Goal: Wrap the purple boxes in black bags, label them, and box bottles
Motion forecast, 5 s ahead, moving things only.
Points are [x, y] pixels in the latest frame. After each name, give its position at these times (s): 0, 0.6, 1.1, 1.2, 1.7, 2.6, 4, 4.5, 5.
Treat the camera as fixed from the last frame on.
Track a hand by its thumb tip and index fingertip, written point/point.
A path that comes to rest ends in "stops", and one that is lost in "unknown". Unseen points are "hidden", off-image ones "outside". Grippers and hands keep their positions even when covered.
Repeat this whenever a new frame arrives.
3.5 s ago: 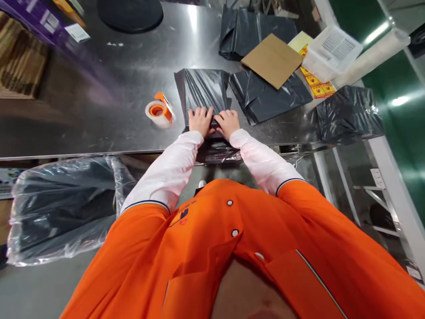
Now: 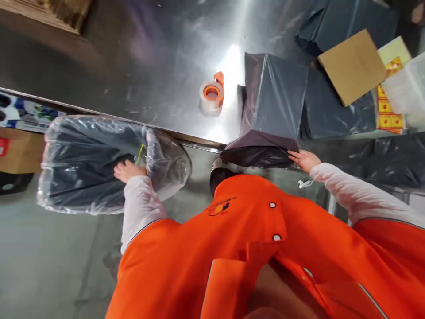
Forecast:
box wrapped in black bag: [274, 105] [277, 104] [276, 104] [275, 103] [279, 99] [276, 102] [254, 96] [246, 101] [248, 102]
orange tape dispenser: [212, 95] [212, 95] [212, 95] [212, 95] [212, 95] [212, 95] [208, 80] [210, 49] hidden
right hand: [297, 160]/[287, 157] [290, 156]/[284, 155] [288, 159]/[285, 154] [287, 159]/[284, 154] [293, 149]/[289, 147] [291, 101]/[295, 96] [308, 77]/[299, 89] [286, 87]/[286, 86] [270, 35]/[270, 38]

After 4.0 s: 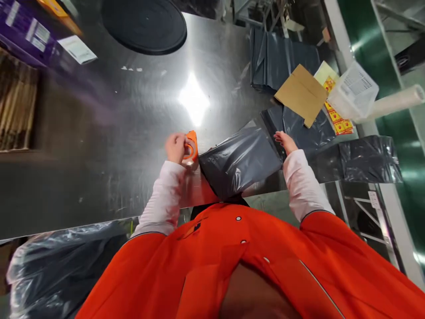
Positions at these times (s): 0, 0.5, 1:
orange tape dispenser: [190, 149] [183, 124] hidden
left hand: [192, 139]/[193, 139] [185, 128]/[185, 120] unknown
right hand: [278, 127]/[272, 132] [262, 136]/[261, 132] [239, 111]/[237, 105]

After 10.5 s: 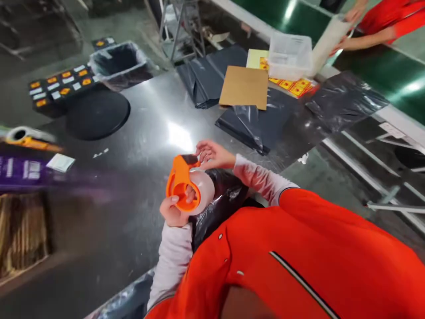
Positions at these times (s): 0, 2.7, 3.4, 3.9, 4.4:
box wrapped in black bag: [218, 202] hidden hidden [207, 197] [196, 202]
orange tape dispenser: [188, 186] [166, 280] [212, 259] [179, 216] [230, 282]
left hand: [178, 200]/[181, 179] [157, 287]/[165, 264] [212, 272]/[201, 254] [169, 221]/[174, 208] [225, 290]/[216, 264]

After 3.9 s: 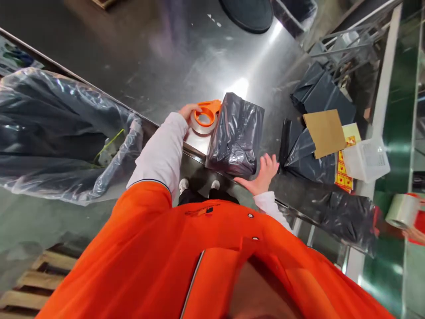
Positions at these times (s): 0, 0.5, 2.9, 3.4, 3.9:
box wrapped in black bag: [236, 135] [229, 126] hidden hidden [237, 137]
orange tape dispenser: [205, 117] [174, 187] hidden hidden [220, 50]
left hand: [200, 110]/[210, 110] [169, 184]/[179, 169] unknown
right hand: [232, 174]/[248, 156] [204, 150]/[219, 132] unknown

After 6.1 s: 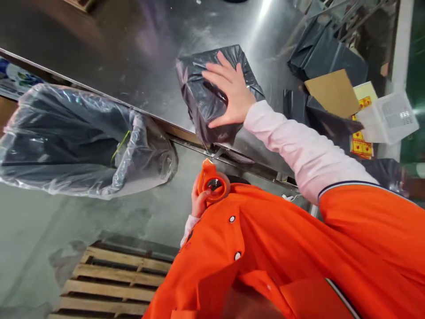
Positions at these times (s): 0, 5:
box wrapped in black bag: [216, 91] [372, 180]
right hand: [209, 126]/[197, 74] [373, 194]/[362, 196]

